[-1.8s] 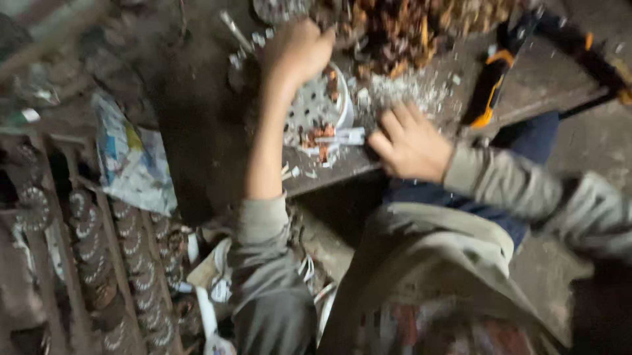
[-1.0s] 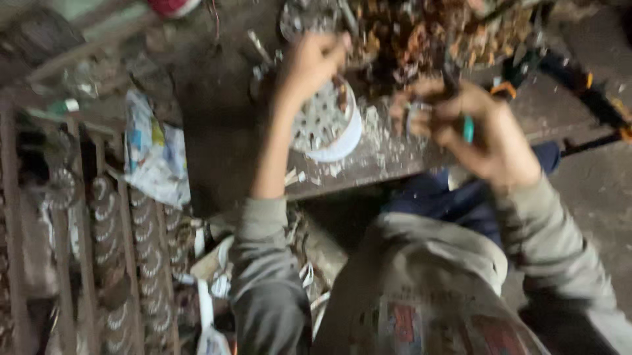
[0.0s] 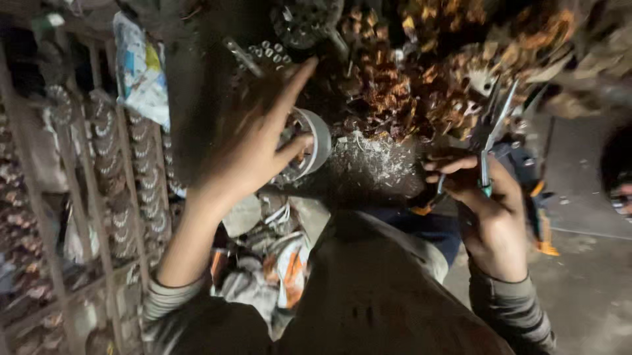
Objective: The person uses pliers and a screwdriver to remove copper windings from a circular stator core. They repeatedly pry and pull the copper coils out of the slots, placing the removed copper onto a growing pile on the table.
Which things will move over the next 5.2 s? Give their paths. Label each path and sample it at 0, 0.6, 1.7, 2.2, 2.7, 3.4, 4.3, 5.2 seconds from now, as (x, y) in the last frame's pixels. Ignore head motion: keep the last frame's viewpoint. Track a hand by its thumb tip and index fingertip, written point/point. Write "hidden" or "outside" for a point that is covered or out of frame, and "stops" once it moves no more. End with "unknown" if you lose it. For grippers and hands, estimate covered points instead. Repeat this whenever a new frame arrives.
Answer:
round slotted stator core with copper windings: (288, 146) (271, 118) (239, 78) (230, 116) (245, 120) (236, 122) (235, 113) (235, 123)
long-nose pliers with green handle tip: (482, 140) (459, 138) (247, 148) (252, 184) (243, 177) (253, 177) (243, 172) (252, 178)
left hand: (312, 133)/(302, 55) (254, 179)/(229, 165) (248, 60)/(248, 45) (243, 86)/(254, 75) (248, 91)/(261, 78) (245, 92)/(250, 81) stops
right hand: (459, 188)/(452, 164) (444, 188)/(431, 166) (263, 185)/(258, 154) (253, 215)/(256, 198) (231, 211)/(239, 196) (247, 204)/(256, 191) (229, 198)/(234, 192) (245, 196)/(252, 191)

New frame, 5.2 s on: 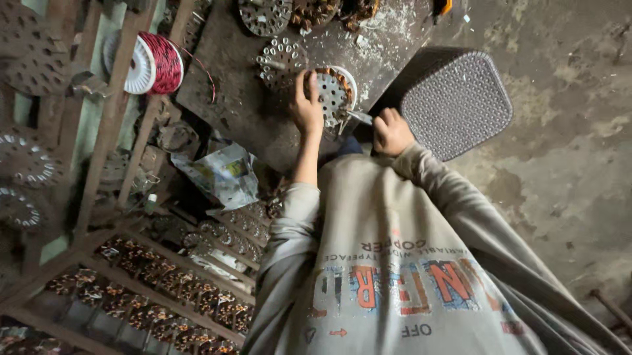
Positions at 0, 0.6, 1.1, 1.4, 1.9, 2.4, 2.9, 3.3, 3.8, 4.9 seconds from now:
round slotted stator core with copper windings: (330, 95) (337, 93) (339, 86) (342, 86) (339, 79) (335, 80) (327, 84) (327, 86) (322, 84) (343, 89)
long-nose pliers with green handle tip: (367, 119) (375, 136) (378, 118) (378, 106) (383, 106) (388, 76) (371, 115) (374, 111) (359, 105) (371, 122)
small copper coil piece: hidden hidden hidden hidden hidden hidden hidden hidden (344, 93) (357, 104)
left hand: (314, 76)/(307, 69) (322, 76)/(315, 67) (322, 74)/(314, 65) (325, 69)/(315, 62) (320, 64)/(310, 60) (323, 64)/(317, 55) (311, 67)/(301, 67) (309, 66)/(301, 67) (306, 63)/(297, 62) (329, 66)/(319, 61)
right hand: (376, 134)/(377, 124) (383, 164)/(376, 144) (400, 145)/(395, 129) (385, 133)/(386, 114) (397, 129)/(393, 111) (400, 108)/(394, 102) (389, 131)/(383, 123) (386, 128)/(383, 119) (377, 119)/(373, 108) (388, 139)/(380, 121)

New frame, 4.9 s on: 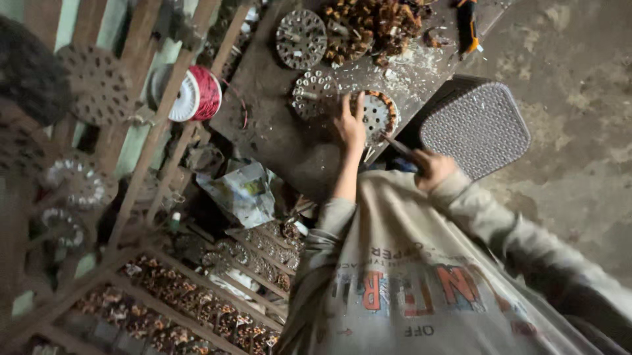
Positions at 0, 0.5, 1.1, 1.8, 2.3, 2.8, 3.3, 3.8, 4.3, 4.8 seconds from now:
round slotted stator core with copper windings: (373, 116) (373, 96) (360, 103) (361, 106) (361, 106) (363, 106) (345, 119) (344, 116) (339, 118) (339, 118)
long-nose pliers with green handle tip: (401, 148) (402, 130) (396, 138) (396, 136) (386, 137) (405, 120) (410, 97) (395, 98) (402, 118) (428, 131)
small copper coil piece: (388, 131) (382, 118) (378, 127) (374, 126) (369, 121) (400, 90) (404, 74) (389, 77) (387, 92) hidden
left hand: (362, 95)/(350, 90) (355, 81)/(352, 81) (340, 81)/(333, 85) (342, 83)/(337, 88) (343, 81)/(340, 86) (344, 81)/(342, 85) (329, 102)/(319, 103) (333, 95)/(326, 92) (390, 97)/(383, 82) (392, 41)/(380, 12)
right hand: (417, 165)/(410, 148) (416, 158)/(413, 137) (415, 170)/(406, 146) (409, 155)/(406, 137) (395, 160)/(391, 147) (415, 160)/(407, 153) (416, 117)/(401, 108) (398, 124)/(383, 114) (418, 135)/(400, 129) (441, 151)/(424, 147)

